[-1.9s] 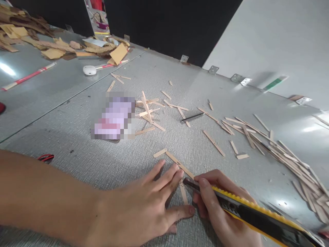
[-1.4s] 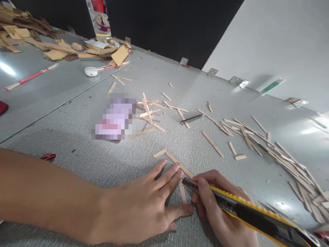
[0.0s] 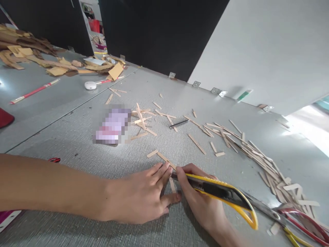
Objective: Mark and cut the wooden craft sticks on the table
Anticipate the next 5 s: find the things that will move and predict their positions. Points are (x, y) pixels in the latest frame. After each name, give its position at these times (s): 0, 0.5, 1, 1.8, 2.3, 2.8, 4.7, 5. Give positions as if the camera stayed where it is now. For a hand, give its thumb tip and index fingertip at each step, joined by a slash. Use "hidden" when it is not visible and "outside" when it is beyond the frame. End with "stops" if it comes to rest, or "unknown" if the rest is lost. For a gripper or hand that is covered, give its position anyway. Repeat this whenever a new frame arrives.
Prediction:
yellow and black utility knife: (218, 191) (210, 183) (212, 188) (222, 190) (219, 187) (217, 184) hidden (216, 183)
left hand: (169, 207)/(182, 188) (169, 208)/(188, 189) (171, 201)/(182, 184) (170, 199)/(179, 183) (169, 200)/(178, 184) (167, 199)/(176, 181) (168, 197)/(177, 182) (166, 196)/(176, 182)

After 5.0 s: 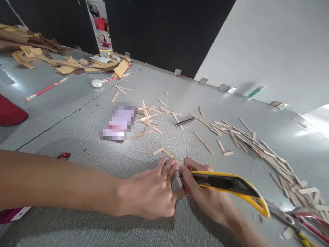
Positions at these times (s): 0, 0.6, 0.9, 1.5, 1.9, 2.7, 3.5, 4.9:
yellow and black utility knife: (226, 184) (230, 161) (240, 153) stops
slim gold craft knife: hidden hidden hidden hidden hidden hidden (279, 178) (195, 179)
yellow-handled scissors: (290, 222) (290, 222) (290, 222) (310, 224) (303, 207) stops
red-handled scissors: (299, 216) (299, 216) (299, 216) (325, 210) (316, 210) stops
left hand: (172, 194)/(183, 181) (171, 207)/(187, 196) (169, 204)/(188, 199) (163, 194)/(188, 197) (170, 194)/(191, 195) (171, 183)/(193, 194) (175, 203)/(192, 191) (198, 165)/(188, 181)
right hand: (184, 177)/(184, 181) (242, 148)/(231, 138) (299, 183)/(273, 170) (328, 212)/(319, 218) (207, 139)/(208, 135) (245, 152)/(249, 151) (265, 173)/(248, 162) unknown

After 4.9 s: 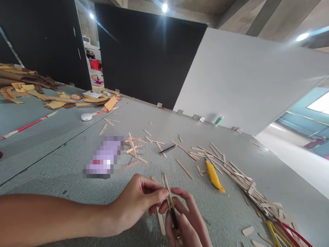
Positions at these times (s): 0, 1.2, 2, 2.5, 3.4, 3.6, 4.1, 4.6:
slim gold craft knife: (171, 208) (198, 211) (190, 206) (191, 209) (190, 215) (199, 220) (194, 218) (189, 222)
left hand: (173, 193)/(167, 212) outside/(176, 221) outside/(173, 218) outside/(176, 216) (165, 244)/(173, 213) (166, 246)/(174, 214) (165, 246)/(170, 214) outside/(170, 213)

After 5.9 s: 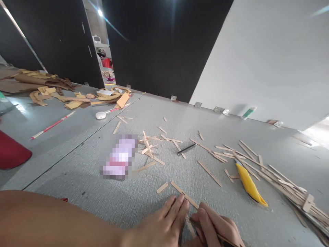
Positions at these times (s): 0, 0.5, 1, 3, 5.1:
slim gold craft knife: hidden hidden (223, 224) (209, 222) (209, 222)
left hand: (192, 246)/(192, 214) outside/(194, 219) outside/(207, 229) outside/(202, 237) outside/(204, 234)

